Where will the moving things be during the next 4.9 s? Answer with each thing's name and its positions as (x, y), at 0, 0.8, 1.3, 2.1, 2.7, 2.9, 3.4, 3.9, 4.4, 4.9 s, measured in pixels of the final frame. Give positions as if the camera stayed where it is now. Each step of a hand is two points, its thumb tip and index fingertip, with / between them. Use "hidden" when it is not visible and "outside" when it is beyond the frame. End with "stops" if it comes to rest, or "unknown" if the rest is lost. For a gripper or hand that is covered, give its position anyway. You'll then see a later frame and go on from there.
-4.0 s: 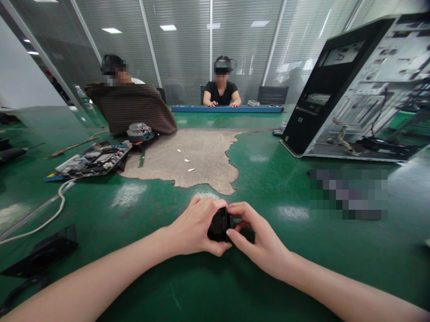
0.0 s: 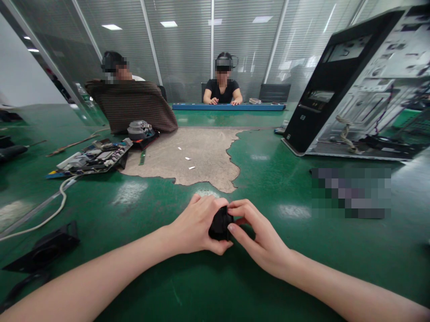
right hand: (232, 227)/(227, 219) (232, 226)/(227, 211) (234, 226)/(229, 219) (230, 224)/(226, 210) (232, 227)/(227, 211) (232, 228)/(226, 213) (230, 225)/(227, 211) (230, 225)/(228, 210) (231, 224)/(229, 211) (233, 226)/(231, 218)

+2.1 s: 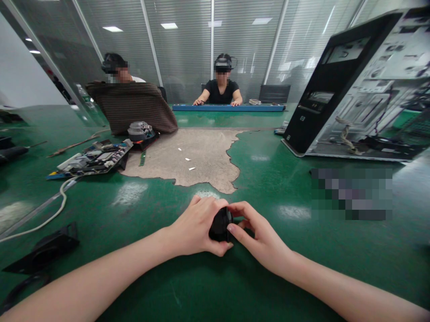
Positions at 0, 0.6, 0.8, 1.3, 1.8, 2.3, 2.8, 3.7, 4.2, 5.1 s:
right hand: (230, 225)/(226, 211) (232, 228)/(227, 212) (232, 229)/(226, 214) (230, 226)/(227, 212) (230, 226)/(228, 211) (231, 225)/(229, 212) (233, 227)/(231, 219) (231, 229)/(227, 215) (231, 228)/(227, 212) (233, 230)/(230, 218)

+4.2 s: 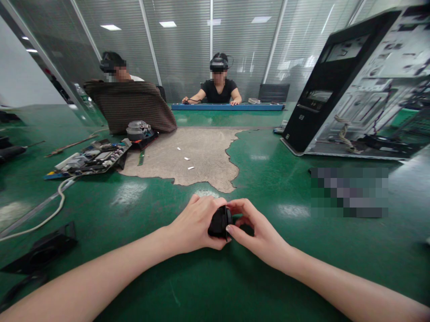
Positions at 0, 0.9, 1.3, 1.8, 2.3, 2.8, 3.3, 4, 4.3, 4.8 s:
right hand: (229, 227)/(226, 211) (231, 229)/(228, 217) (230, 227)/(226, 213) (231, 225)/(226, 211) (231, 225)/(229, 215) (232, 228)/(229, 219) (231, 229)/(227, 215) (232, 228)/(229, 220) (231, 227)/(226, 212) (228, 229)/(225, 214)

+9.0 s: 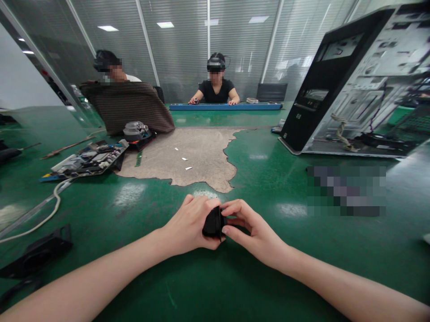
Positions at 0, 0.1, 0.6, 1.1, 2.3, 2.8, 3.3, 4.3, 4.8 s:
right hand: (226, 229)/(225, 217) (225, 229)/(223, 211) (227, 229)/(224, 219) (227, 234)/(223, 221) (228, 234)/(224, 222) (228, 235)/(220, 217) (225, 229)/(219, 211) (226, 229)/(223, 217) (224, 237)/(221, 215)

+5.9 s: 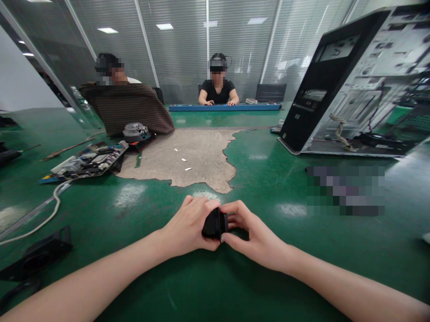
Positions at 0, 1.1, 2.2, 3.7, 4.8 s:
right hand: (225, 237)/(221, 215) (220, 225)/(223, 215) (224, 240)/(222, 221) (222, 240)/(222, 222) (222, 237)/(219, 222)

